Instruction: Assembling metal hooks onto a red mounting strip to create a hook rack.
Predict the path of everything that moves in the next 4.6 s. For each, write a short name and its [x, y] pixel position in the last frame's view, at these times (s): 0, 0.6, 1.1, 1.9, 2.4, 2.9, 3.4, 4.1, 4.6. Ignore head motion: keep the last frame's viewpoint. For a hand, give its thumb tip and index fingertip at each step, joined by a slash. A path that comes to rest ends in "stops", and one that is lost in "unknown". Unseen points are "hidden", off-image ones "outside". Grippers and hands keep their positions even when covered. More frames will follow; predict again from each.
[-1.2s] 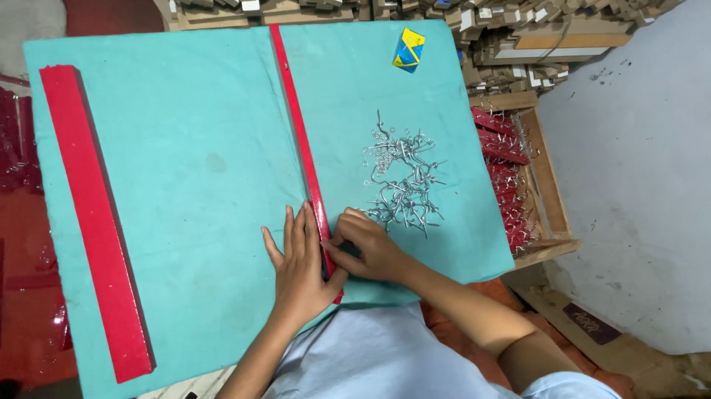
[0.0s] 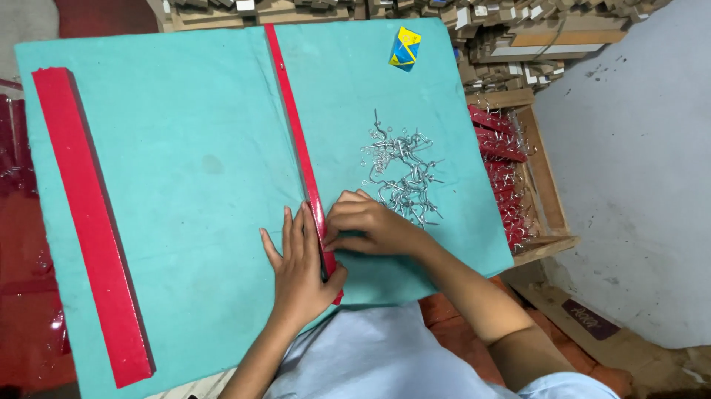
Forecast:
red mounting strip: [304, 163] [304, 164] [305, 167] [304, 167] [304, 168] [305, 168] [302, 167] [287, 172] [287, 170]
small metal screw eye: [325, 246] [323, 246] [325, 245] [327, 246] [325, 240] [324, 246] [322, 246] [286, 252] [286, 252]
left hand: [337, 270]/[306, 205] [336, 269]/[306, 207] [340, 267]/[306, 209] [339, 265]/[306, 208] [337, 264]/[309, 211] [338, 263]/[309, 211] [334, 261]/[306, 212] [306, 249]/[291, 242] [300, 249]/[291, 240]
right hand: [321, 249]/[328, 244] [325, 246]/[323, 245] [329, 250]/[316, 239] [326, 248]/[330, 246] [324, 250]/[321, 246] [323, 250]/[328, 246] [324, 250]/[317, 246] [387, 195]/[387, 195] [425, 163]/[419, 152]

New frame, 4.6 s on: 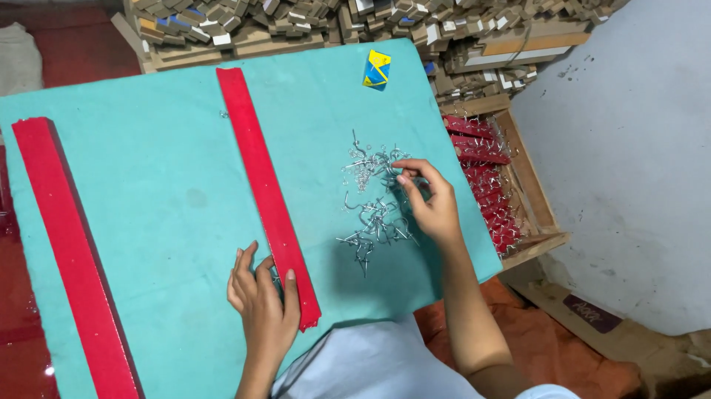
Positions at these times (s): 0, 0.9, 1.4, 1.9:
metal screw hook: [396, 172] [299, 258] [293, 247] [298, 236]
left hand: [288, 274]/[278, 265] [295, 269]/[286, 257] [295, 265]/[273, 245] [300, 276]/[261, 238]
right hand: [401, 178]/[395, 168] [302, 244]/[296, 232] [294, 248]/[295, 248] [295, 241]/[292, 240]

